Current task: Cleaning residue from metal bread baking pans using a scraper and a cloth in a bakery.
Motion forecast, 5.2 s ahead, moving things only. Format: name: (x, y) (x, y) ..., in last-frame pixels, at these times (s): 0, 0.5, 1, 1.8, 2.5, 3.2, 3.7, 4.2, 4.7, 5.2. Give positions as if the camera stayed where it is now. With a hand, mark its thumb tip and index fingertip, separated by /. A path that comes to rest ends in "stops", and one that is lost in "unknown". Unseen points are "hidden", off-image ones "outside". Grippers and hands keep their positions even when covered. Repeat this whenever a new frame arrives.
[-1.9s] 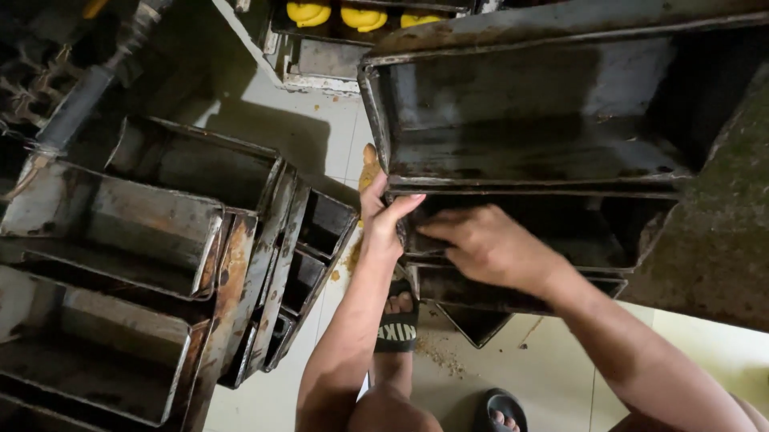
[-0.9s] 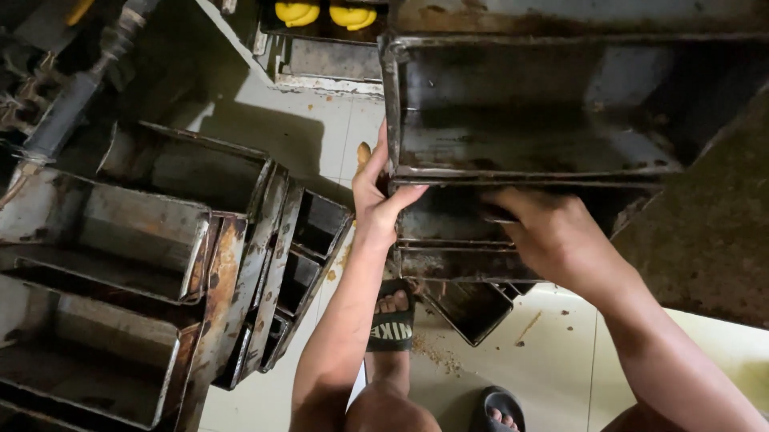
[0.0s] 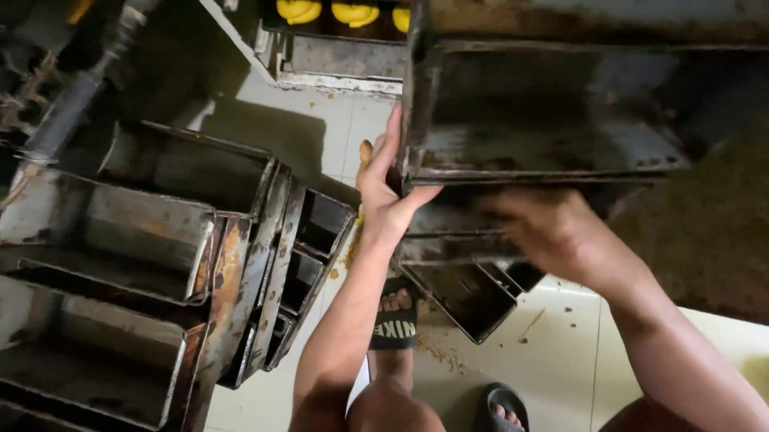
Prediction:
dark three-compartment loaf pan: (541, 156) (550, 142) (498, 158) (452, 139) (468, 132) (485, 145) (476, 149) (478, 145) (466, 128) (486, 182)
flat metal scraper: (475, 210) hidden hidden (463, 248) (488, 239) (531, 204) (555, 141) (538, 152) (587, 205) (650, 212)
left hand: (446, 185)/(389, 106) (462, 176)/(402, 92) (425, 163)/(378, 115) (410, 185)/(330, 136) (427, 194)/(351, 147) (429, 227)/(363, 182) (432, 224)/(366, 185) (442, 228)/(372, 188) (435, 218)/(363, 175) (494, 234)/(544, 245)
right hand: (503, 222)/(479, 198) (492, 180)/(493, 170) (545, 210)/(524, 185) (477, 237)/(504, 219) (486, 215)/(499, 184) (547, 188)/(556, 146) (573, 117)/(589, 94) (548, 126)/(569, 116) (619, 189)/(613, 143) unknown

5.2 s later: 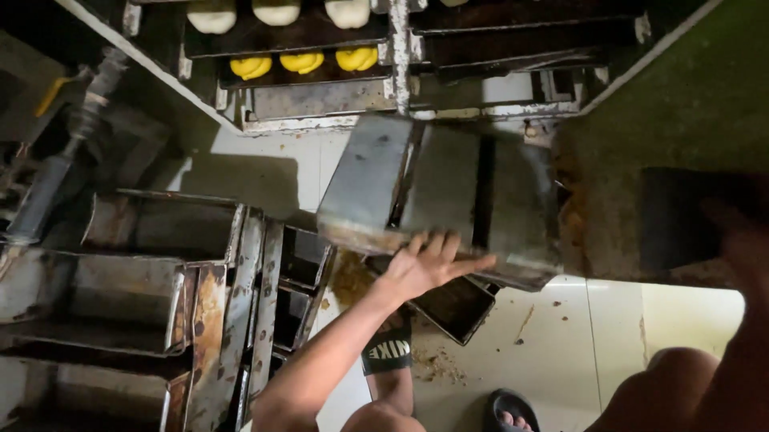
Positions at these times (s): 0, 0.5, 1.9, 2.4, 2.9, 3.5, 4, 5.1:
dark three-compartment loaf pan: (442, 198) (444, 196) (362, 170) (364, 177) (353, 216) (334, 204) (336, 189) (325, 187)
three-compartment loaf pan with residue: (454, 306) (454, 306) (452, 253) (392, 259) (336, 264) (383, 260) (319, 205) (446, 200)
flat metal scraper: (607, 200) (649, 197) (532, 297) (547, 304) (564, 302) (562, 290) (545, 284) (503, 188)
stack of rusty loaf pans: (142, 322) (142, 322) (142, 322) (142, 322) (121, 354) (124, 349) stops
left hand: (451, 247)/(493, 251) (389, 210)/(394, 214) (349, 216)/(306, 239) (349, 262)/(311, 249) (292, 319)/(292, 305) (326, 259)/(289, 270) (384, 267)/(369, 261) (349, 257)/(333, 243)

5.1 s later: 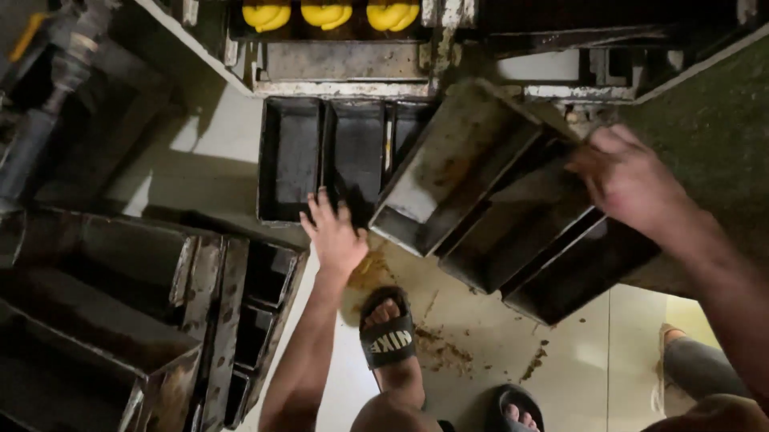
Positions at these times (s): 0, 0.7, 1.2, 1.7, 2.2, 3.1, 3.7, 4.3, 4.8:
dark three-compartment loaf pan: (342, 158) (395, 181) stops
three-compartment loaf pan with residue: (523, 210) (501, 186) (492, 208) (456, 191) (455, 198) (467, 209) (467, 210) (474, 209) (474, 210)
flat metal scraper: (547, 180) (471, 158) (509, 113) (459, 225) (437, 215) (452, 160) (450, 170) (438, 172) (439, 170)
left hand: (363, 235)/(346, 219) (365, 200)/(327, 179) (361, 230)/(361, 246) (398, 192)/(386, 175) (413, 177)/(404, 169) (426, 202)/(413, 179) (422, 193)/(412, 181) (413, 199)/(419, 199) (430, 196)/(413, 182)
right hand: (577, 166)/(574, 162) (542, 171)/(512, 164) (559, 105)/(572, 113) (482, 235)/(482, 208) (438, 216)/(432, 203) (442, 172)/(447, 166) (451, 185)/(455, 171) (438, 202)/(424, 166) (439, 184)/(436, 152)

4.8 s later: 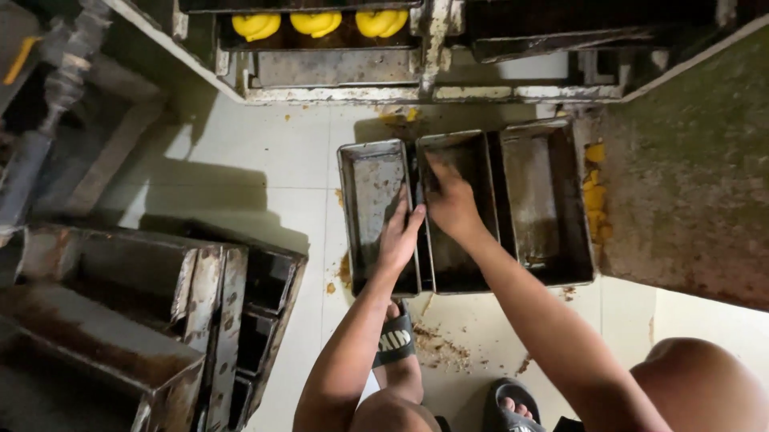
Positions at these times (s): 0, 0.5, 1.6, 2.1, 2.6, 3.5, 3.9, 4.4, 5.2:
three-compartment loaf pan with residue: (466, 210) (466, 214) (501, 212) stops
flat metal scraper: (430, 174) (459, 214) (493, 209) (499, 209) (493, 204) (527, 203) stops
empty dark flat baking tray: (571, 29) (571, 29) (571, 29) (576, 28) (566, 33) (561, 43) (559, 36) (556, 40) (563, 35)
left hand: (423, 200)/(406, 186) (437, 154)/(428, 126) (489, 57)/(470, 31) (466, 34)/(464, 68) (490, 67)/(487, 80) (442, 50)/(439, 74) (445, 49)/(410, 66) (439, 54)/(415, 51) (446, 55)/(420, 62)
right hand: (431, 188)/(427, 157) (454, 229)/(459, 220) (502, 230)/(506, 214) (507, 224)/(515, 216) (510, 217)/(518, 217) (653, 44)/(627, 64) (646, 55)/(640, 77) (635, 69)/(680, 41) (648, 70)/(659, 56)

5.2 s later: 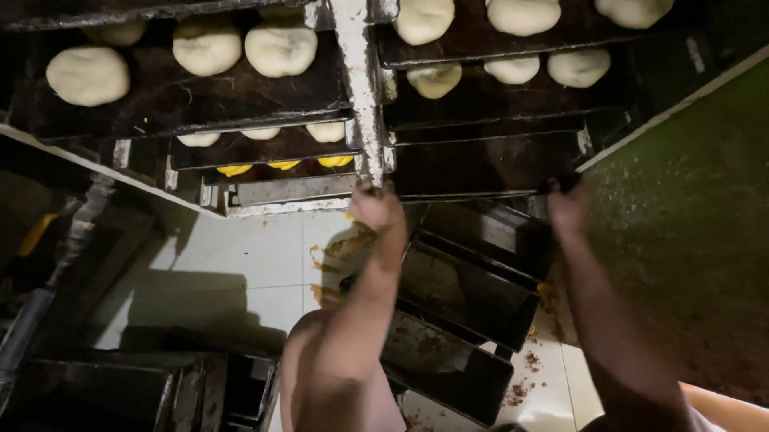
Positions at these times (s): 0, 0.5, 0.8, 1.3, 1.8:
empty dark flat baking tray: (483, 167) (484, 163) (482, 186) (486, 193) (488, 214)
left hand: (394, 183)/(373, 188) (401, 177)/(395, 193) (399, 202)/(386, 213) (404, 198)/(393, 210) (453, 238)/(444, 203)
right hand: (559, 181)/(566, 169) (569, 176)/(584, 170) (567, 209)/(576, 200) (559, 202)/(569, 191) (562, 230)/(558, 239)

